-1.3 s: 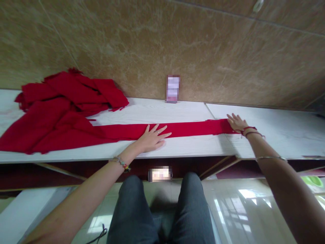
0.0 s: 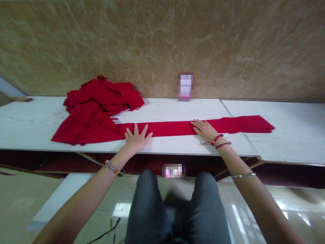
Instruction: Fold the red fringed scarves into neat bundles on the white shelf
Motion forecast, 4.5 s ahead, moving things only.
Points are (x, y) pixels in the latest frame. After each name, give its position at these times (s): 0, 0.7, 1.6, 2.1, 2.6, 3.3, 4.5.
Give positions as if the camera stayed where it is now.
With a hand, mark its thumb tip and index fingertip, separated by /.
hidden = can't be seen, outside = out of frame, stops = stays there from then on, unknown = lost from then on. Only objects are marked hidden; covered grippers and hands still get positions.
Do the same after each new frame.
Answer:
left hand: (151, 133)/(145, 126) (180, 131)/(182, 123) unknown
right hand: (193, 128)/(189, 123) (192, 129)/(191, 122) (197, 128)/(194, 122) (236, 122)/(232, 117) (224, 119)/(222, 113) (235, 126)/(228, 124) (240, 130)/(234, 130)

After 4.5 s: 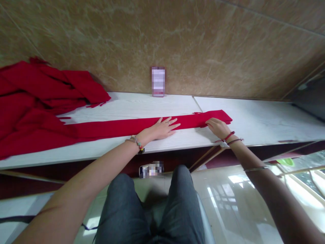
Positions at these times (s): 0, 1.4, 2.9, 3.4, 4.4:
red fringed scarf: (119, 128) (117, 129) (114, 130) (115, 129) (110, 128)
left hand: (175, 132)/(180, 124) (173, 134)/(180, 130) (170, 134)/(175, 125) (170, 133)/(174, 126) (175, 123)/(174, 123)
right hand: (208, 124)/(204, 125) (215, 118)/(213, 114) (187, 128)/(183, 121) (187, 130)/(182, 126) (180, 133)/(179, 134)

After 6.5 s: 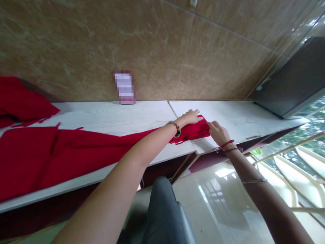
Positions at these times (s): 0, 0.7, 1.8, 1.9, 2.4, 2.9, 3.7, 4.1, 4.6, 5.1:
red fringed scarf: (121, 146) (102, 144) (55, 149) (58, 148) (69, 151) (69, 152) (42, 159) (60, 154) (66, 155) (66, 155)
left hand: (203, 119)/(199, 113) (154, 139)/(159, 129) (139, 138)/(131, 116) (139, 135)/(136, 114) (147, 136)/(154, 122) (142, 133)/(154, 124) (124, 117)/(137, 112) (125, 125)/(140, 118) (137, 141)/(149, 136) (131, 137)/(145, 130)
right hand: (211, 128)/(206, 126) (187, 132)/(181, 124) (156, 114)/(146, 107) (156, 114)/(147, 107) (175, 124)/(168, 119) (177, 128)/(168, 122) (170, 130)/(164, 118) (173, 129)/(166, 119) (174, 130)/(163, 119) (176, 130)/(168, 121)

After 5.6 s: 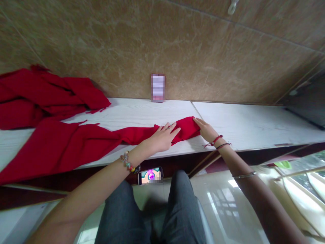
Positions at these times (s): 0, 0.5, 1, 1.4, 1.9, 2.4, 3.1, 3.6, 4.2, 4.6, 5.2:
red fringed scarf: (122, 136) (122, 135) (123, 135) (124, 135) (124, 135) (123, 135) (129, 133) (130, 135) (132, 136) (124, 136) (129, 135)
left hand: (170, 141)/(180, 129) (185, 135)/(190, 126) (189, 136)/(193, 129) (188, 135)/(192, 130) (189, 137)/(190, 126) (146, 136)/(147, 124) (113, 142)/(119, 130) (84, 141)/(70, 122) (82, 125)/(82, 108) (173, 135)/(177, 130) (197, 129)/(197, 125)
right hand: (202, 129)/(191, 118) (201, 130)/(191, 120) (195, 121)/(193, 117) (194, 116)/(194, 120) (196, 118)/(194, 119) (184, 127)/(180, 121) (194, 124)/(190, 119) (164, 136)/(160, 128) (166, 138)/(161, 132) (203, 121)/(196, 119) (208, 127)/(204, 128)

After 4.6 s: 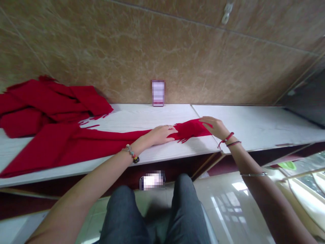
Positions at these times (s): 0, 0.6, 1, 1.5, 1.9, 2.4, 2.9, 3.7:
red fringed scarf: (127, 140) (131, 139) (131, 140) (131, 139) (131, 140) (131, 140) (139, 140) (144, 138)
left hand: (174, 138)/(178, 134) (198, 132)/(197, 128) (198, 130)/(197, 131) (199, 125)/(198, 127) (199, 132)/(199, 132) (186, 140)/(188, 139) (154, 137)/(157, 131) (153, 142)/(148, 141)
right hand: (203, 124)/(197, 122) (208, 130)/(204, 130) (207, 129)/(204, 129) (211, 125)/(206, 125) (209, 133)/(206, 134) (198, 126)/(194, 120) (166, 125)/(163, 119) (162, 131)/(158, 130)

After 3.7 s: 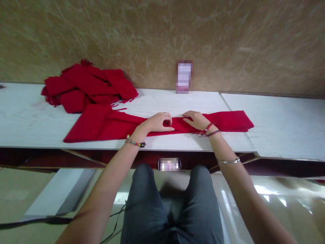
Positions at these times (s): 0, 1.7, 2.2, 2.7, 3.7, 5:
red fringed scarf: (165, 125) (187, 120) (184, 121) (171, 122) (169, 122) (170, 125)
left hand: (174, 130)/(170, 128) (179, 118)/(182, 114) (133, 114)/(136, 102) (96, 108)/(94, 91) (152, 115)/(155, 113) (181, 135)/(186, 129)
right hand: (184, 119)/(180, 117) (230, 111)/(228, 108) (173, 121)/(172, 113) (176, 120)/(173, 114) (188, 118)/(182, 117) (203, 122)/(198, 116)

